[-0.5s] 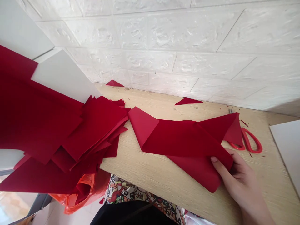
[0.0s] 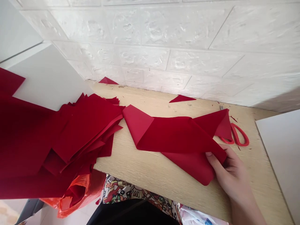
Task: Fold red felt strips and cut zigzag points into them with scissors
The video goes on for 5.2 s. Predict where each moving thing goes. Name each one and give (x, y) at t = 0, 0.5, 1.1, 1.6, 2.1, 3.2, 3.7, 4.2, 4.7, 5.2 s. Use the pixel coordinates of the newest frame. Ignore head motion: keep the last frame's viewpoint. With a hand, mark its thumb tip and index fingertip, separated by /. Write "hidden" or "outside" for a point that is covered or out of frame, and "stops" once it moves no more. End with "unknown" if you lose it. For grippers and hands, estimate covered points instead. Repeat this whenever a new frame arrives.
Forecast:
long red felt strip: (176, 136) (175, 138) (182, 105) (169, 124) (167, 128) (180, 68) (162, 114) (158, 110) (161, 111) (153, 109)
right hand: (205, 150)/(207, 148) (224, 135)/(222, 128) (270, 122)/(270, 120) (261, 145)/(272, 144) (189, 149)/(193, 133) (252, 147)/(240, 143) (193, 142)/(202, 126) (193, 140)/(205, 125) (219, 149)/(208, 130) (224, 131)/(211, 121)

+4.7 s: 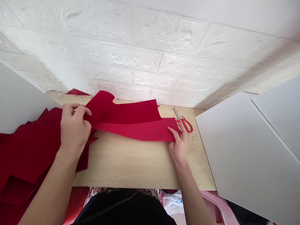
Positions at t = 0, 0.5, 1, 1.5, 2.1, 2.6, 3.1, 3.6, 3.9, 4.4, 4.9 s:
left hand: (82, 119)/(90, 114) (152, 151)/(154, 140) (163, 145)/(162, 132) (153, 138)/(153, 132) (147, 135)/(150, 130) (146, 135)/(150, 130) (145, 135)/(149, 131) (145, 135)/(148, 130) (145, 134)/(149, 130) (141, 129)/(142, 124) unknown
right hand: (174, 140)/(166, 128) (173, 127)/(166, 121) (162, 117)/(165, 115) (168, 125)/(170, 124) (179, 126)/(179, 126) (175, 129)/(175, 129) (175, 128)/(173, 128) (167, 120)/(166, 119) (167, 121)/(165, 120) (164, 120)/(166, 117) (164, 121)/(166, 117)

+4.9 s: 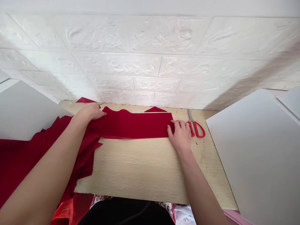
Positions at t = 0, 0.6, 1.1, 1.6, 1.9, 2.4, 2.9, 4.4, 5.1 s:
right hand: (170, 126)/(171, 122) (170, 126)/(172, 122) (169, 126)/(170, 123) (172, 126)/(172, 124) (175, 126)/(173, 124) (178, 128)/(174, 124) (179, 128)/(173, 124) (187, 126)/(182, 122) (179, 131)/(174, 129)

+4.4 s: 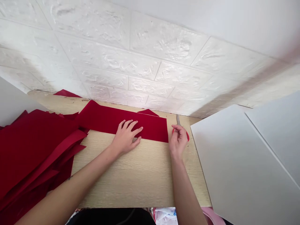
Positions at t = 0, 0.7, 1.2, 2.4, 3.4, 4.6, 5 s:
left hand: (141, 135)/(143, 128) (140, 135)/(142, 128) (140, 135)/(142, 127) (120, 112)/(109, 104) (107, 111)/(93, 103) stops
right hand: (177, 130)/(173, 126) (169, 134)/(165, 132) (172, 134)/(164, 133) (156, 125)/(161, 118) (156, 125)/(164, 118) (153, 125)/(160, 118) (159, 126)/(166, 119)

